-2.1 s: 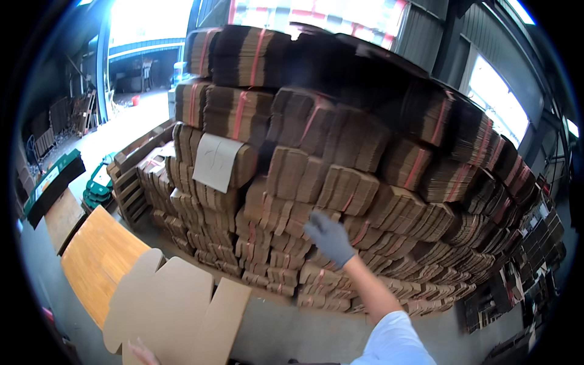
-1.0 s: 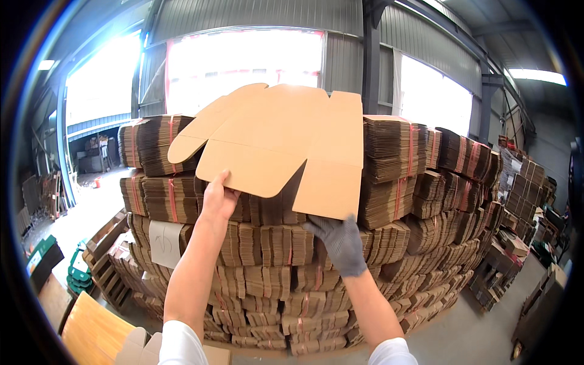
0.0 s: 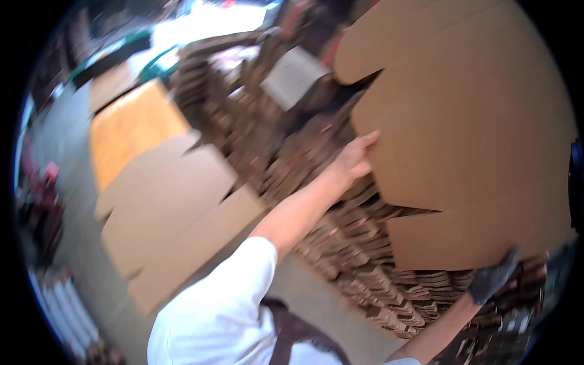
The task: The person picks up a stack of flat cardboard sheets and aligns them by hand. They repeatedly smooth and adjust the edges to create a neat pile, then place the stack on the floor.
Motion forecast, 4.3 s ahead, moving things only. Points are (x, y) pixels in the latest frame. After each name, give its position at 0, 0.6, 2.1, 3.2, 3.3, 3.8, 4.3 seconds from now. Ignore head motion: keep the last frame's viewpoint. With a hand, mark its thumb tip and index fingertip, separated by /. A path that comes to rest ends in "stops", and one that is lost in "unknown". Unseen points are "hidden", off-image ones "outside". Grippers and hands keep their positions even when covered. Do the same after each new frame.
flat die-cut cardboard sheet: (465, 128) (162, 198) (160, 206) (171, 219) (164, 216) (167, 219) (176, 224)
left hand: (375, 132)/(385, 127) (77, 185)/(87, 174) (109, 151)/(108, 148) (133, 157)/(131, 160) (131, 156)/(130, 157) (137, 168)/(138, 152) (158, 233)/(174, 224)
right hand: (501, 249)/(509, 242) (245, 230)/(240, 211) (202, 260)/(206, 266) (207, 272)/(214, 273) (198, 261)/(210, 262) (210, 264)/(218, 267) (215, 270)/(214, 268)

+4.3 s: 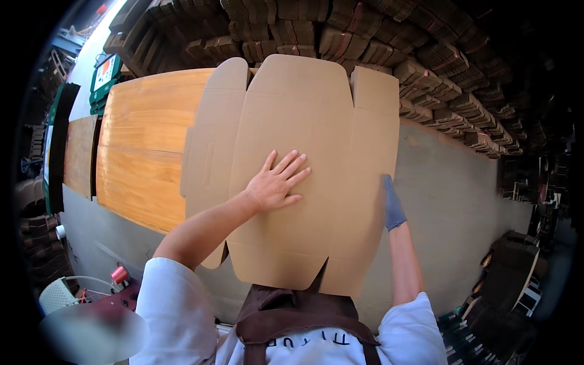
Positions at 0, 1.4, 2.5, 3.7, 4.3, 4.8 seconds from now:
flat die-cut cardboard sheet: (294, 169) (303, 173) (283, 162) (258, 165) (273, 183) (271, 184)
stack of flat cardboard sheets: hidden (339, 184) (329, 172) (329, 180) (329, 198) (329, 199)
left hand: (299, 198)/(308, 168) (270, 183)/(278, 155) (142, 163)/(157, 168) (235, 115)/(242, 94) (358, 203)/(361, 195) (352, 201)/(359, 195)
right hand: (386, 177)/(372, 176) (374, 199)/(377, 186) (380, 135)/(384, 115) (374, 198)/(358, 195) (347, 211)/(337, 210) (346, 212)/(336, 210)

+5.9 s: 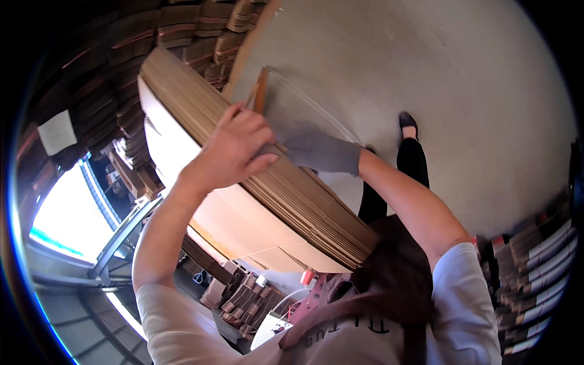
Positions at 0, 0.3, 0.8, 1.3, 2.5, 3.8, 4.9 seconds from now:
flat die-cut cardboard sheet: (224, 212) (213, 207) (218, 197) (215, 202) (215, 202) (197, 194) (201, 203)
stack of flat cardboard sheets: (255, 178) (246, 165) (251, 160) (243, 164) (241, 156) (239, 161) (242, 164)
left hand: (273, 162)/(266, 146) (302, 147)/(308, 98) (301, 127)/(300, 90) (285, 134)/(284, 91) (291, 131)/(289, 84) (316, 145)/(321, 95) (309, 182)/(306, 134)
right hand: (286, 159)/(286, 160) (293, 154)/(294, 156) (301, 155)/(305, 161) (298, 155)/(306, 159) (300, 155)/(306, 157) (306, 153)/(310, 151) (309, 145)/(314, 143)

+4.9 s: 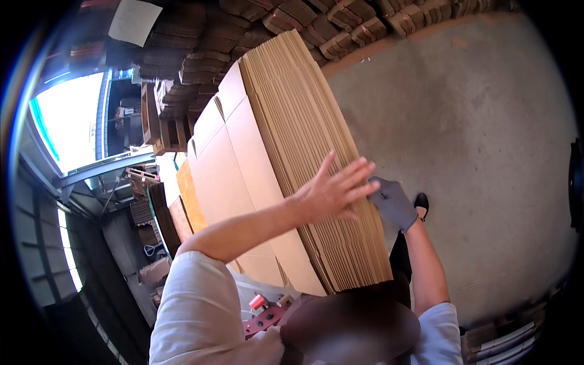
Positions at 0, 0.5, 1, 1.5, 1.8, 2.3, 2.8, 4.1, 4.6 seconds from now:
flat die-cut cardboard sheet: (230, 187) (227, 194) (222, 176) (223, 174) (221, 176) (218, 174) (214, 179) (208, 188) (209, 192)
left hand: (353, 217)/(374, 179) (340, 222)/(356, 181) (387, 175)/(403, 142) (373, 173)/(382, 133) unknown
right hand: (368, 187)/(369, 188) (366, 188)/(368, 189) (365, 192)/(367, 193) (367, 191)/(368, 193) (370, 190)/(369, 191) (372, 190)/(372, 192) (374, 189)/(377, 196) (381, 186)/(384, 192) (386, 182)/(390, 191)

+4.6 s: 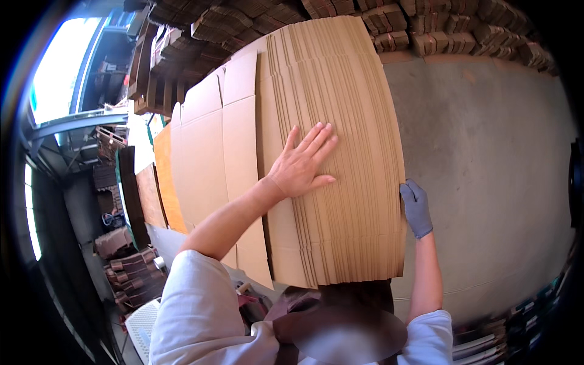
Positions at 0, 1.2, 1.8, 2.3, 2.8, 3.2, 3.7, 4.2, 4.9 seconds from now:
flat die-cut cardboard sheet: (212, 164) (216, 161) (214, 151) (212, 156) (221, 148) (237, 140) (245, 131) (239, 129) (244, 123)
stack of flat cardboard sheets: (315, 160) (319, 155) (321, 155) (314, 150) (323, 153) (336, 158) (334, 153) (330, 146) (333, 147)
left hand: (337, 183)/(334, 133) (352, 170)/(354, 129) (343, 160)/(346, 121) (338, 169)/(336, 126) (342, 169)/(345, 130) (363, 164)/(379, 144) (388, 167)/(395, 154) stops
right hand: (400, 186)/(402, 195) (406, 186)/(403, 189) (360, 176)/(368, 152) (364, 178)/(373, 154) (362, 177)/(372, 153) (404, 189)/(399, 190) (401, 191)/(395, 195) (403, 193)/(396, 199) (405, 193)/(399, 199)

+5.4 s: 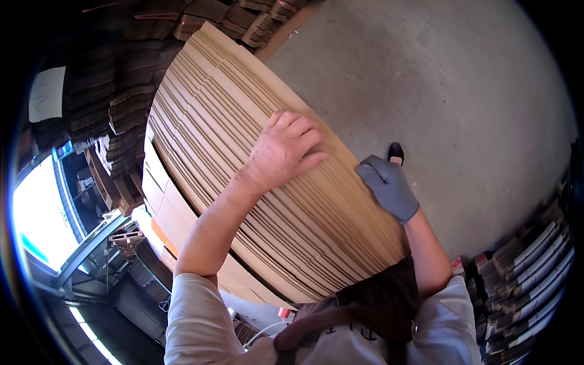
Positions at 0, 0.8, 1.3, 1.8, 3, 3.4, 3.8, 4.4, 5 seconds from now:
flat die-cut cardboard sheet: (172, 210) (180, 212) (214, 251) (217, 255) (216, 253) (217, 250) (167, 218) stops
stack of flat cardboard sheets: (260, 178) (278, 188) (284, 187) (282, 186) (281, 188) (282, 184) (255, 169) (256, 168) (262, 172)
left hand: (320, 158)/(318, 142) (316, 154)/(314, 138) (327, 151)/(313, 140) (320, 147)/(313, 140) (317, 144)/(314, 139) (321, 148)/(315, 141) (327, 155)/(318, 147) stops
right hand: (360, 169)/(358, 173) (363, 190)/(364, 189) (353, 186)/(363, 188) (352, 181)/(362, 190) (350, 168)/(356, 176) (338, 163)/(350, 159) (341, 166)/(352, 162) (350, 162)/(361, 160) (353, 161)/(364, 161)

